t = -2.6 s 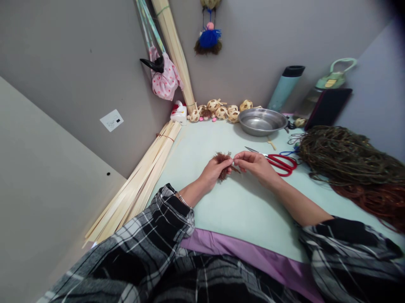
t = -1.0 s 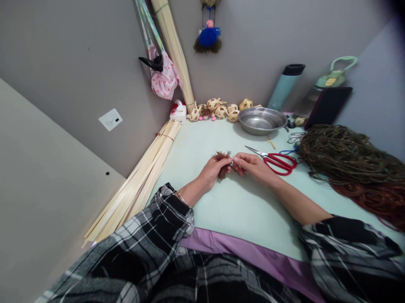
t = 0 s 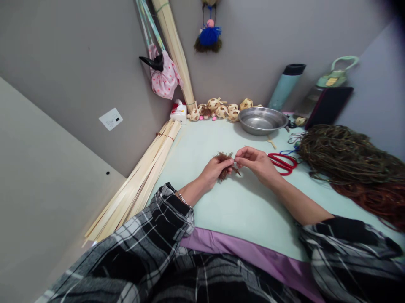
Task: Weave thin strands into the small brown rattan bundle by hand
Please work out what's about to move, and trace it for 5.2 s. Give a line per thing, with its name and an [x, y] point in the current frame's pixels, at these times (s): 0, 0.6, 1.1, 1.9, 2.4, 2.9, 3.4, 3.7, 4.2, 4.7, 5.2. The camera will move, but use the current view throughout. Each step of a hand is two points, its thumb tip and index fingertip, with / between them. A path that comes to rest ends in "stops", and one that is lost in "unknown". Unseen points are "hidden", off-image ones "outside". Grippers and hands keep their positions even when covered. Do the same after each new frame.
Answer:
right hand: [234, 159]/[237, 157] [233, 161]/[236, 158] [236, 154]/[236, 157] [233, 158]/[236, 164] [233, 162]/[235, 164] [236, 158]/[237, 163] [233, 159]/[237, 167] [234, 158]/[236, 162] stops

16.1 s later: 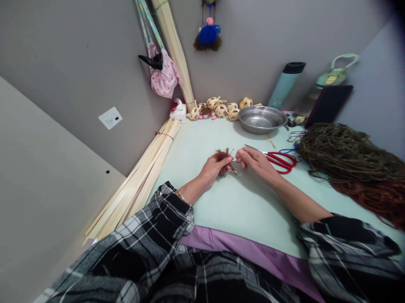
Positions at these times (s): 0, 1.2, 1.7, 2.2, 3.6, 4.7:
right hand: [238, 151]/[237, 161] [234, 159]/[236, 160] [233, 161]/[236, 161] [233, 157]/[236, 163] [235, 155]/[236, 159] [237, 153]/[237, 153]

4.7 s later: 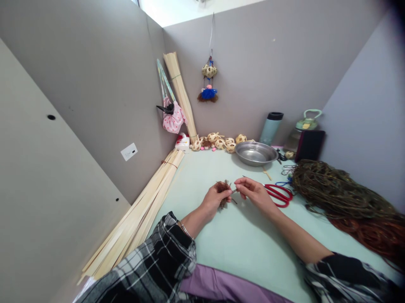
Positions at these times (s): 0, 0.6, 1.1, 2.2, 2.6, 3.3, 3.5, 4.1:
right hand: [235, 185]/[236, 185] [234, 187]/[234, 190] [234, 187]/[235, 198] [233, 193]/[233, 192] [233, 191]/[233, 191] [232, 191]/[234, 195] stops

